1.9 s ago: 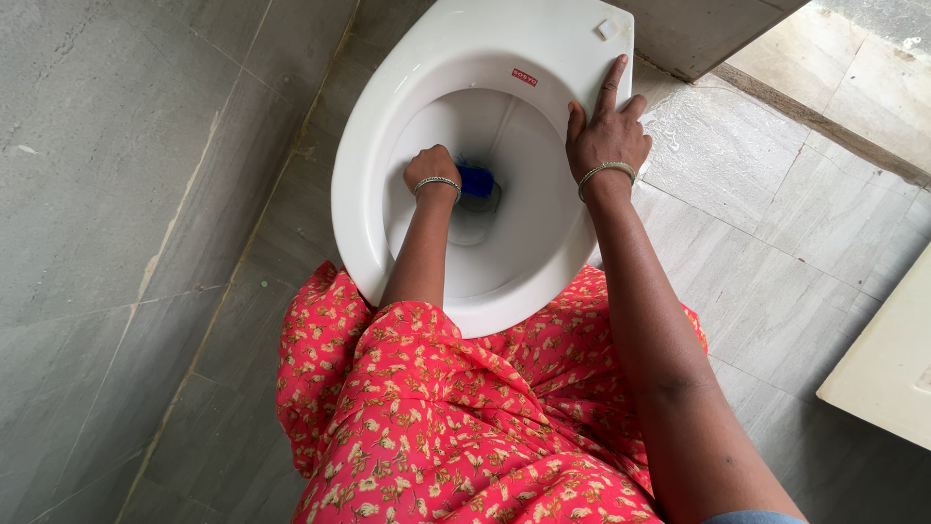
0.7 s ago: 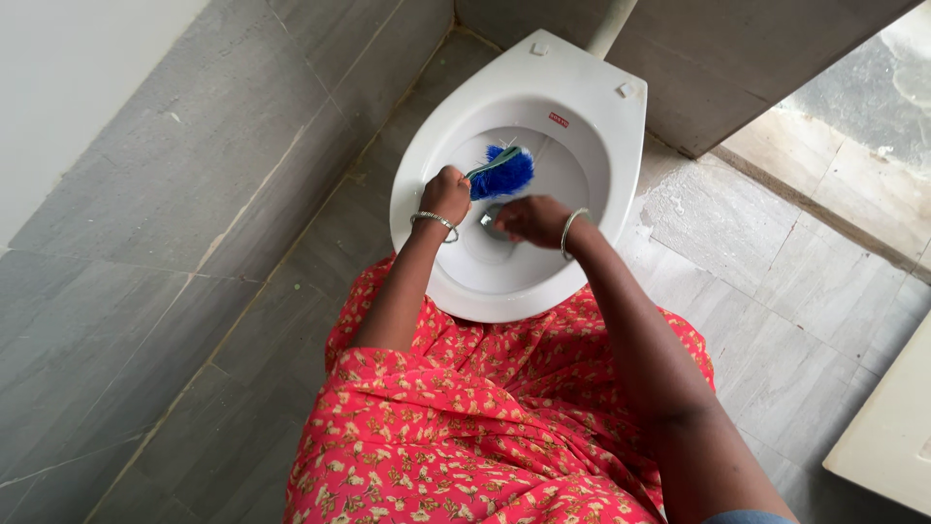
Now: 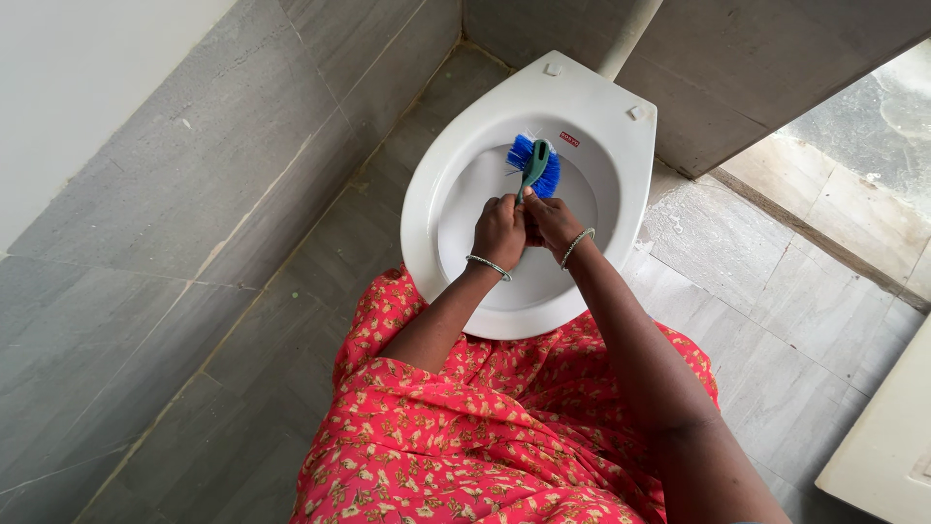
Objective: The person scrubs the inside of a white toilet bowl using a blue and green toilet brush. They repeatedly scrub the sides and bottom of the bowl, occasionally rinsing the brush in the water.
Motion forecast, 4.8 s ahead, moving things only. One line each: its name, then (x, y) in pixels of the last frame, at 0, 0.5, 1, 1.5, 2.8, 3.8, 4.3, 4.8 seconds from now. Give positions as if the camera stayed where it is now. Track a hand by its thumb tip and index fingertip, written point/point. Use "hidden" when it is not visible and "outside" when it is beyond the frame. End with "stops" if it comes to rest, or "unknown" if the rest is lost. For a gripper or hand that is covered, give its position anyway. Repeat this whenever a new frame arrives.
blue and green toilet brush: (532, 173) (527, 181) (523, 191) (524, 222) (519, 235) (509, 238) (506, 239) (499, 239)
left hand: (518, 207)/(516, 206) (534, 237)/(529, 223) (541, 239)/(536, 237) (452, 172)/(451, 170) (465, 185)/(457, 181) (470, 188)/(461, 182) stops
right hand: (530, 189)/(516, 216) (530, 198)/(527, 222) (536, 201)/(537, 224) (530, 229)/(547, 231) (530, 245)/(523, 221) (522, 243)/(511, 231) (526, 237)/(517, 237) (523, 241)/(504, 233)

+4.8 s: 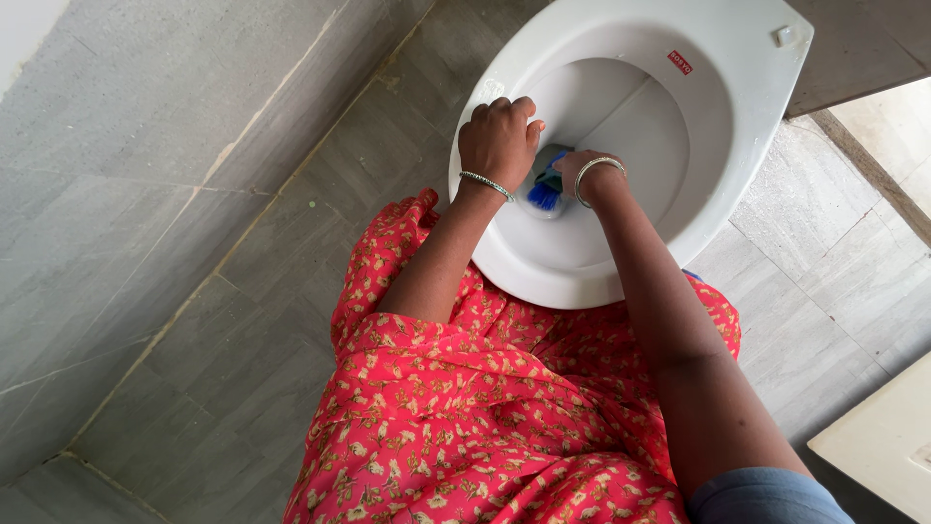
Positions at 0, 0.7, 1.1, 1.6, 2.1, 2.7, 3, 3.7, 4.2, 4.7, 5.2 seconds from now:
blue and green toilet brush: (553, 178) (547, 183) (547, 182) (556, 179) (543, 176) (543, 183) (550, 184) (541, 191) (544, 193) (560, 161) (561, 157)
right hand: (583, 185)/(559, 169) (580, 183)/(555, 172) (579, 185)/(553, 173) (574, 186)/(571, 183) (575, 182)/(550, 166) (568, 185)/(563, 186) (572, 185)/(571, 192) (570, 189)/(567, 194) (567, 191)/(566, 196) (580, 180)/(573, 145) (567, 185)/(564, 151)

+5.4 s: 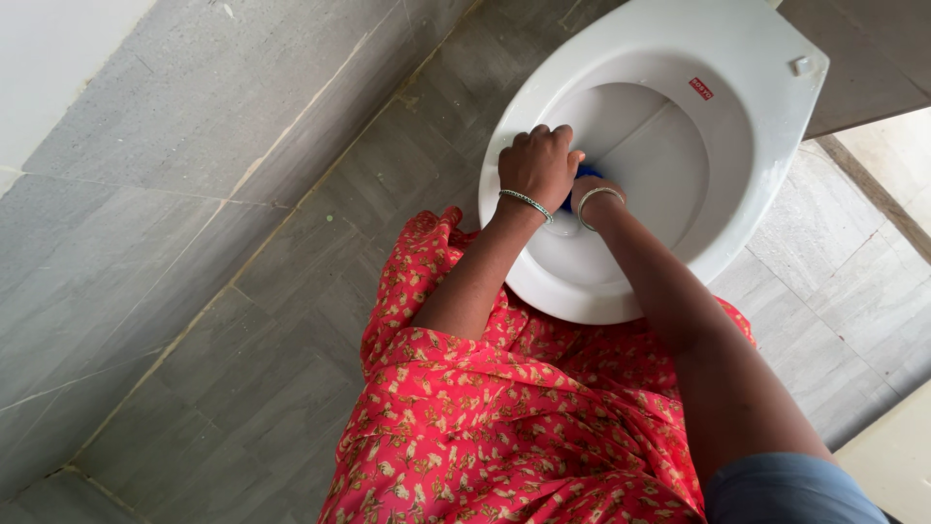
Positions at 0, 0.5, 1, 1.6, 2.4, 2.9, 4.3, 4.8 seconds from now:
blue and green toilet brush: (580, 178) (592, 221) (565, 215) (592, 217) (616, 210) (635, 210) (630, 133) (567, 191)
left hand: (578, 153)/(558, 152) (581, 152)/(565, 142) (582, 150)/(567, 137) (585, 152)/(570, 138) (583, 150)/(565, 140) (584, 152)/(565, 145) (571, 120)/(564, 120) (563, 119)/(557, 119)
right hand: (585, 200)/(584, 198) (613, 234)/(613, 232) (593, 229)/(584, 220) (621, 229)/(619, 225) (657, 216)/(625, 196) (670, 215)/(642, 200) (629, 167)/(648, 138) (588, 212)/(579, 177)

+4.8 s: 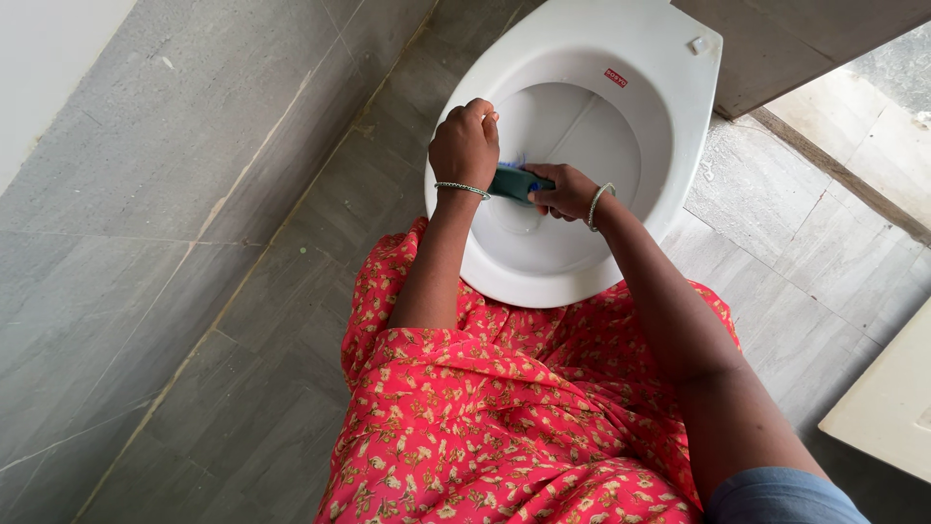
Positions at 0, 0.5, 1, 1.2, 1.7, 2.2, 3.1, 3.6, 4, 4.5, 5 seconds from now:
blue and green toilet brush: (512, 183) (547, 133) (555, 128) (538, 138) (549, 131) (518, 181) (565, 124) (509, 204) (549, 147) (525, 186) (572, 127)
right hand: (534, 199)/(521, 169) (550, 163)/(570, 123) (561, 158)/(580, 125) (549, 166)/(558, 126) (561, 161)/(574, 133) (535, 196)/(527, 164) (566, 157)/(586, 134) (535, 218)/(524, 190) (553, 174)/(571, 145) (542, 201)/(537, 176) (574, 170)/(580, 118)

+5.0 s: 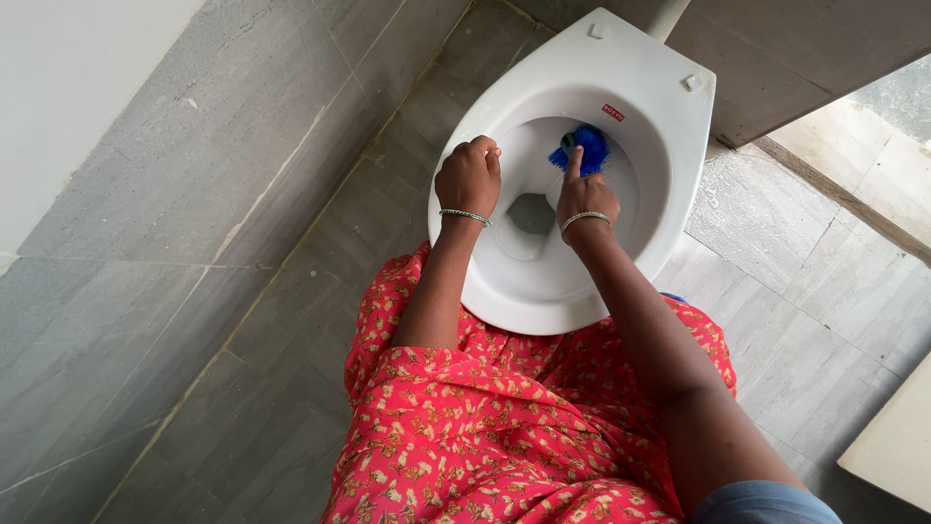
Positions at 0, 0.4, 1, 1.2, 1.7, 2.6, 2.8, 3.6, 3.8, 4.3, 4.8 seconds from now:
blue and green toilet brush: (576, 153) (582, 151) (558, 175) (552, 196) (583, 143) (608, 136) (554, 131) (611, 125) (612, 126) (680, 104) (622, 91)
right hand: (577, 195)/(583, 145) (586, 194)/(587, 146) (587, 197)/(569, 161) (577, 204)/(562, 175) (616, 170)/(600, 129) (635, 162)/(630, 123) (586, 154)/(569, 119) (638, 155)/(638, 116) (638, 155)/(638, 115) (697, 136)/(717, 101) (627, 128)/(648, 91)

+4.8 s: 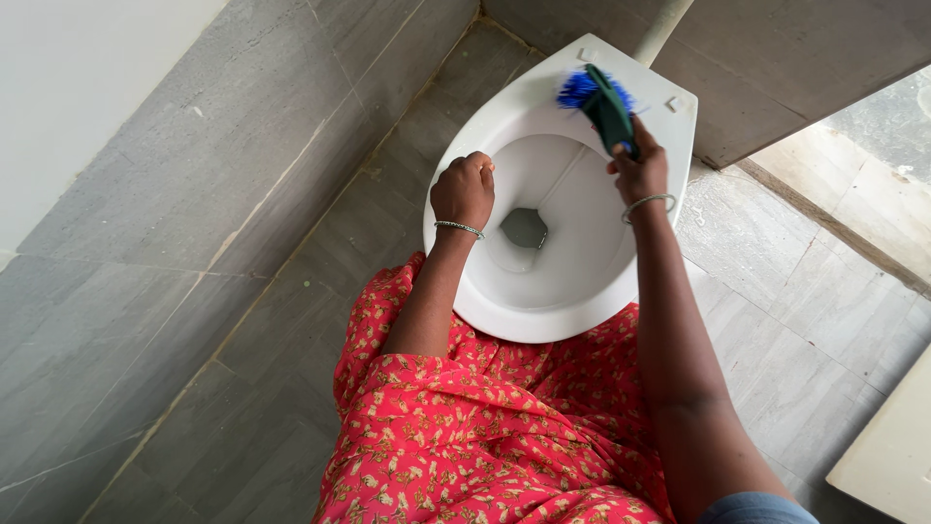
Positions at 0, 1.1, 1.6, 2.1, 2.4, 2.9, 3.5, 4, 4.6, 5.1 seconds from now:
blue and green toilet brush: (608, 114) (505, 246) (552, 285) (689, 244) (666, 284) (547, 295) (632, 296) (527, 268) (540, 122) (683, 132)
left hand: (488, 165)/(485, 167) (418, 150)/(426, 141) (425, 156)/(434, 146) (466, 164)/(476, 158) (476, 166)/(486, 160) (418, 175)/(426, 166) (450, 175)/(458, 168) (400, 181)/(409, 171) (412, 181)/(420, 173) (418, 184)/(424, 177)
right hand: (614, 147)/(633, 114) (541, 260)/(520, 231) (588, 294)/(561, 269) (722, 270)/(716, 241) (707, 301)/(692, 274) (583, 300)/(561, 280) (668, 308)/(652, 286) (559, 275)/(540, 250) (547, 154)/(562, 126) (694, 159)/(696, 143)

